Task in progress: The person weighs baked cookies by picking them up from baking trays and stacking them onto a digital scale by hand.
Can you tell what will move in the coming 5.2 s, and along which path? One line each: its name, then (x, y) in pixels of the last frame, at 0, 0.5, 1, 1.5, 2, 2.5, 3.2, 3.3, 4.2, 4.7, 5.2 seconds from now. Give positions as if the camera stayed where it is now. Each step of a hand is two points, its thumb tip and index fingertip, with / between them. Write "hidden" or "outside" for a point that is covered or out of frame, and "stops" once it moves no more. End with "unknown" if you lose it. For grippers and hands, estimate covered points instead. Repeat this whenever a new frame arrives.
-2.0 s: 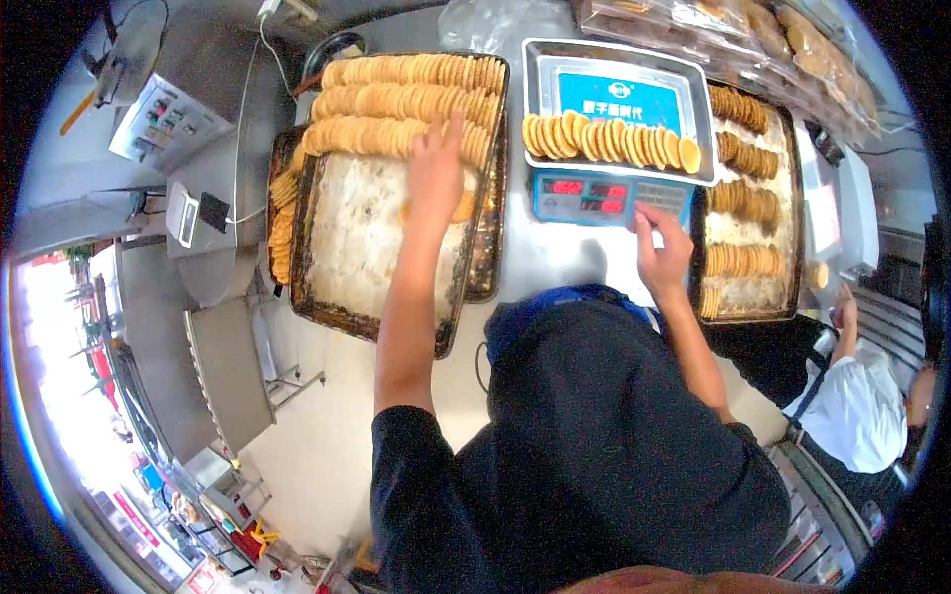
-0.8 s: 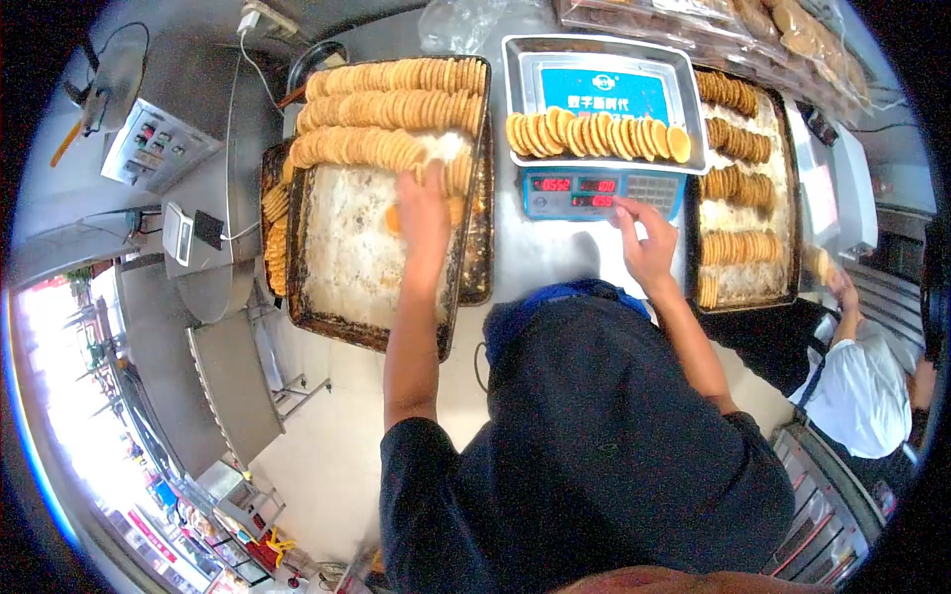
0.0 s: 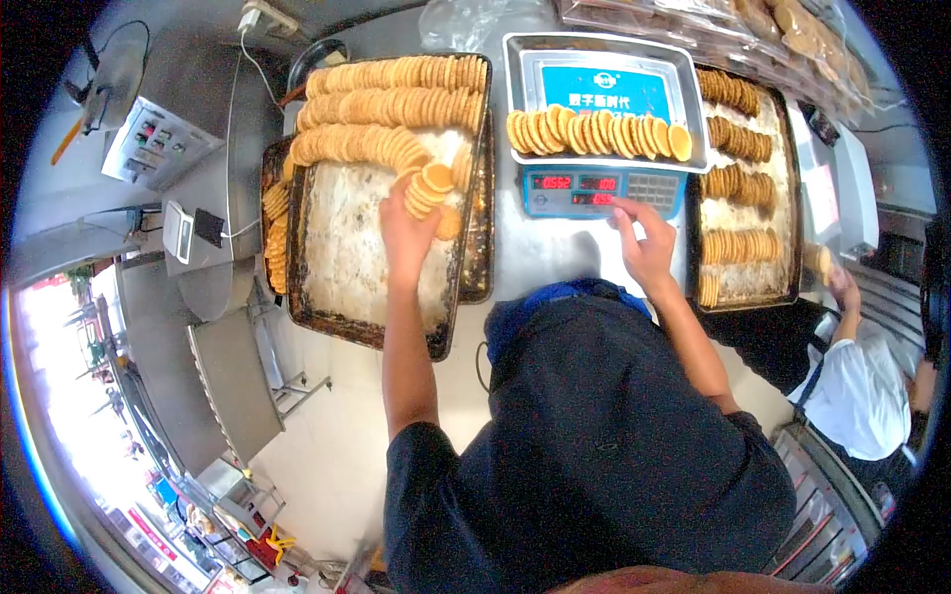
handful of round cookies: (426, 190) (386, 217) (538, 245) (668, 163) (683, 136) (691, 142) hidden hidden hidden hidden hidden
small stack of round cookies: hidden hidden hidden hidden hidden hidden hidden (411, 146) (403, 144) (391, 145) (563, 179)
left hand: (436, 207)/(408, 178) (401, 224)/(370, 204) (526, 219)/(534, 201) (525, 203)/(553, 195) (545, 217)/(556, 209) (544, 228)/(554, 221) (551, 238)/(555, 228) (512, 226)/(518, 217) (401, 148)/(381, 142) (401, 148)/(388, 145) (546, 173)/(542, 172)
right hand: (618, 211)/(613, 201) (612, 212)/(609, 199) (550, 257)/(540, 222) (655, 176)/(683, 151) (671, 140)/(692, 127) (686, 158)/(717, 141) (727, 174)/(728, 167) (727, 174)/(727, 166) (712, 185)/(712, 176) (701, 181)/(701, 170) (594, 221)/(578, 177)

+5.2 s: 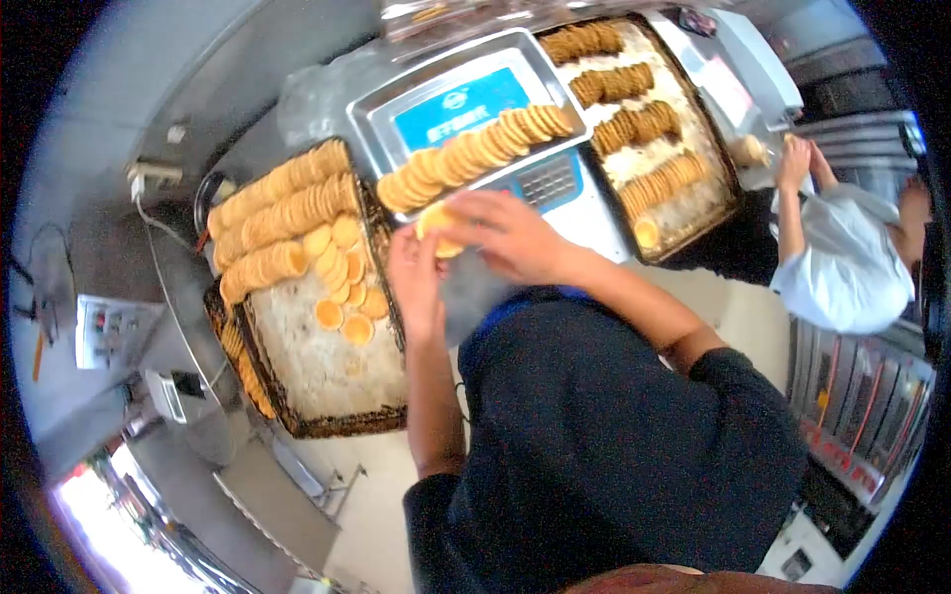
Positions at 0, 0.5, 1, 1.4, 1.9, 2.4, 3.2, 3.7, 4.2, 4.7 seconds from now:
small stack of round cookies: (438, 230) (579, 112) (555, 119) (557, 122) (557, 122) hidden hidden hidden hidden hidden
left hand: (427, 227)/(425, 227) (466, 233)/(480, 228) (462, 242)/(472, 238) (473, 251)/(482, 246) (471, 253)/(481, 248) (473, 254)/(482, 249) (472, 255)/(480, 249) (470, 254)/(478, 249) (473, 251)/(482, 247) (437, 236)/(426, 229)
right hand: (488, 251)/(445, 226) (580, 119)/(588, 105) (561, 128)/(574, 109) (604, 132)/(601, 125) (594, 134)/(591, 127) (559, 138)/(568, 92) (564, 128)/(555, 98) (560, 138)/(552, 96) (527, 162)/(508, 99) (480, 194)/(433, 131)

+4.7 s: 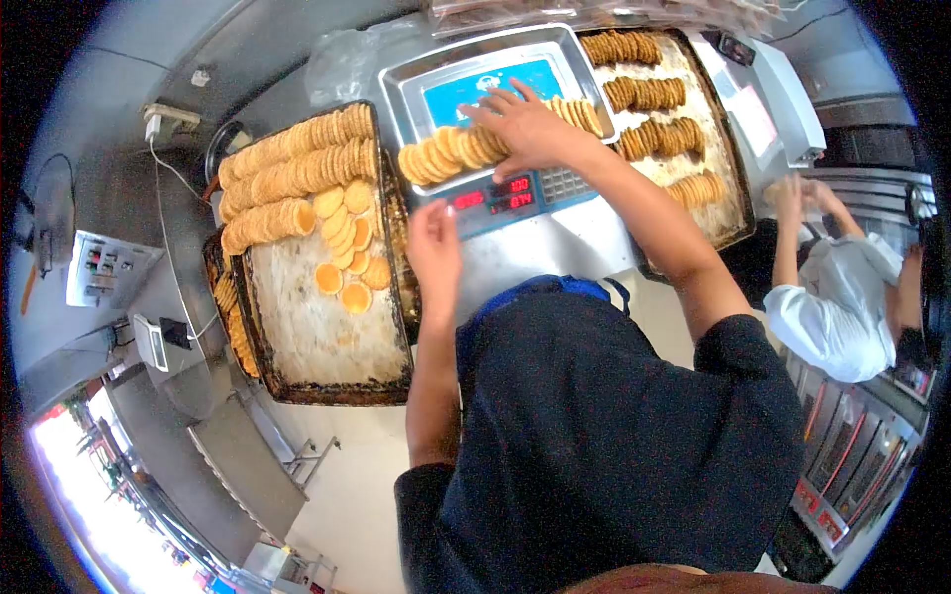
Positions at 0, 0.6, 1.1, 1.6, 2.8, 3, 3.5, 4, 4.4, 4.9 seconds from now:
single round cookie: hidden hidden (449, 188) (354, 294) hidden hidden hidden hidden hidden hidden
single round cookie: hidden hidden hidden hidden hidden hidden (277, 228) (470, 217) (599, 113) (601, 118)
left hand: (451, 212)/(441, 204) (455, 181)/(416, 149) (458, 211)/(434, 177) (357, 295)/(347, 289) (300, 224)/(295, 213) (298, 222)/(293, 218) (281, 234)/(277, 230) (438, 223)/(430, 218) (461, 226)/(466, 222) (460, 233)/(466, 230)
right hand: (501, 177)/(463, 108) (482, 164)/(462, 126) (454, 214)/(444, 170) (485, 237)/(481, 218) (475, 263)/(472, 251) (479, 260)/(476, 248) (477, 258)/(473, 246) (474, 224)/(469, 184) (605, 115)/(607, 99) (629, 109)/(622, 100)

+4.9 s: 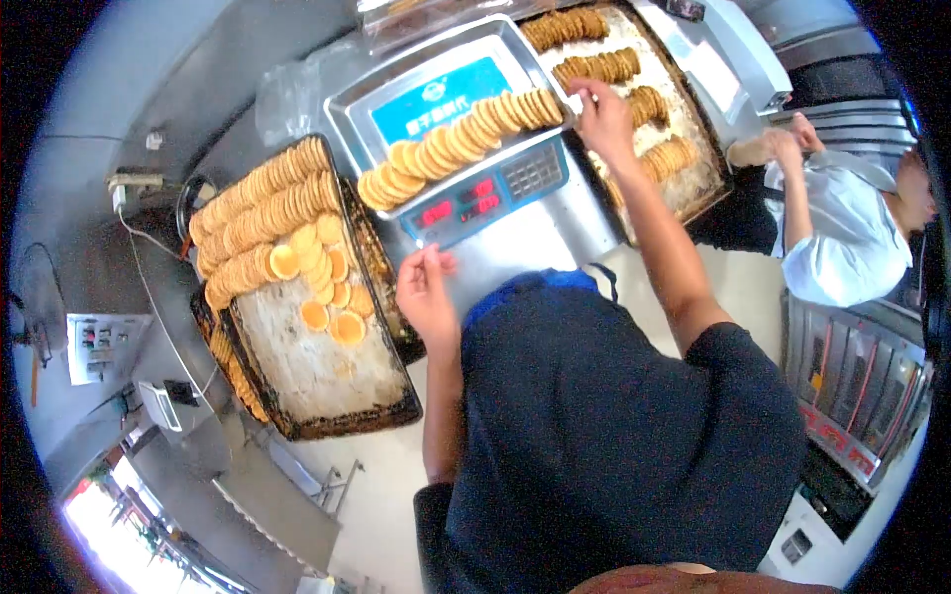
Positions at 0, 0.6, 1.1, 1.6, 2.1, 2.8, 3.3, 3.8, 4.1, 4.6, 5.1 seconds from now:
row of round golden cookies: (458, 144) (458, 144) (458, 144) (478, 131) (474, 132) (542, 143) (675, 228) (678, 208) (671, 205) stops
left hand: (429, 252)/(435, 247) (422, 252)/(428, 247) (416, 198)/(346, 182) (454, 172)/(430, 145) (461, 169)/(427, 124) (527, 172)/(504, 124) (665, 253)/(653, 213) (684, 228)/(664, 202) (677, 225)/(656, 201) (672, 234)/(653, 202) (670, 230)/(655, 210)
right hand: (581, 91)/(573, 83) (594, 106)/(586, 93) (545, 111)/(552, 65) (505, 133)/(486, 86) (514, 146)/(487, 97) (586, 139)/(577, 95) (702, 240)/(704, 201) (701, 207)/(699, 178) (695, 206)/(692, 177) (696, 211)/(693, 176) (705, 209)/(709, 168)

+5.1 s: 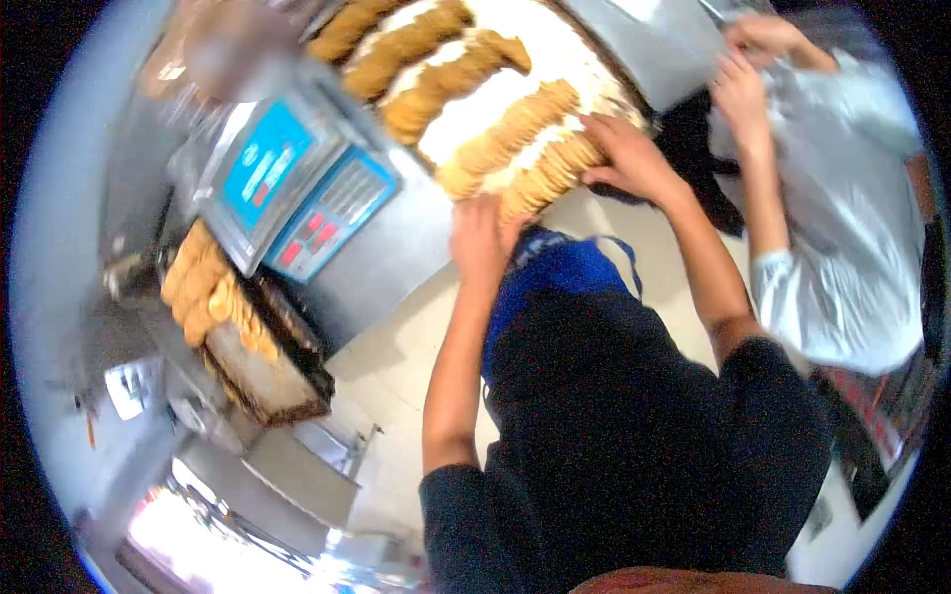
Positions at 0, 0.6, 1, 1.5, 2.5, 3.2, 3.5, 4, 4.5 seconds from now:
bunch of overlapping golden cookies: (239, 304) (239, 304) (239, 304) (235, 299) (237, 306) (232, 306) (238, 358) (274, 343) (267, 353)
left hand: (526, 218)/(497, 197) (389, 295)/(389, 299) (270, 333)/(272, 332) (242, 329)/(223, 308) (234, 313)/(233, 311) (231, 310)/(228, 315) (226, 366)/(225, 361) (265, 352)/(264, 343) (269, 354)/(261, 354)
right hand: (591, 175)/(586, 115) (438, 224)/(431, 204) (300, 307)/(290, 302) (271, 319)/(263, 314) (266, 318)/(262, 312) (267, 321)/(261, 317) (270, 321)/(265, 317) (259, 354)/(254, 348) (255, 357)/(257, 351)

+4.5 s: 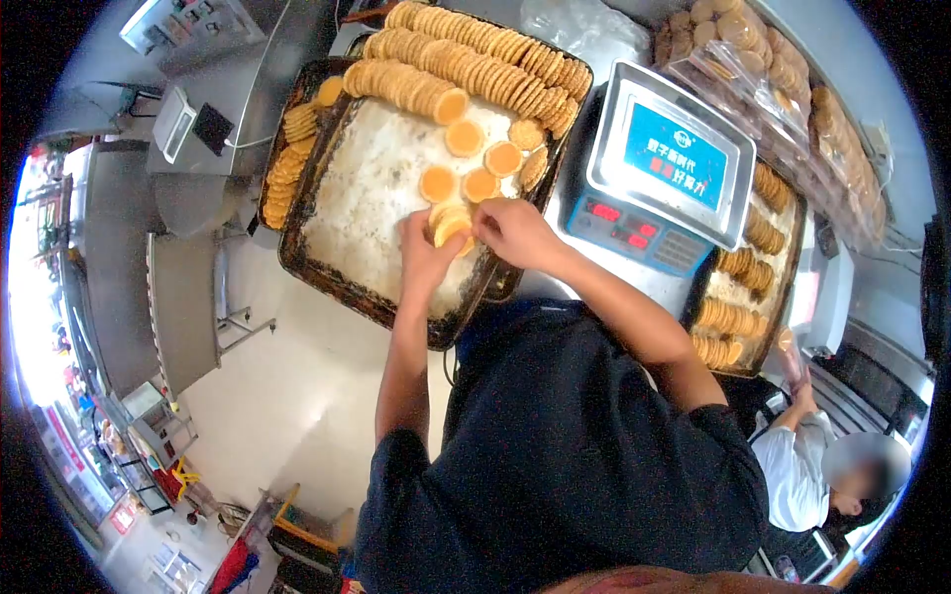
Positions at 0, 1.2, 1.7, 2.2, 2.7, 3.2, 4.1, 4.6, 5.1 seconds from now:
bunch of overlapping golden cookies: (452, 226) (460, 227) (454, 188) (477, 121) (469, 114) (463, 110) hidden hidden hidden
long row of round golden cookies: (404, 86) (404, 86) (404, 86) (404, 86) (404, 86) (425, 97) (426, 136) (420, 143) (554, 150)
left hand: (464, 234)/(436, 215) (475, 252)/(438, 200) (475, 197)/(408, 163) (484, 138)/(449, 93) (439, 141)/(434, 107) (402, 122)/(406, 72) (416, 164)/(392, 104) (414, 163)/(372, 129) (515, 172)/(513, 109)
right hand: (478, 228)/(482, 224) (469, 205)/(443, 198) (480, 191)/(483, 180) (497, 129)/(503, 114) (476, 131)/(490, 102) (461, 138)/(485, 90) (456, 162)/(473, 107) (461, 153)/(460, 110) (595, 189)/(613, 132)

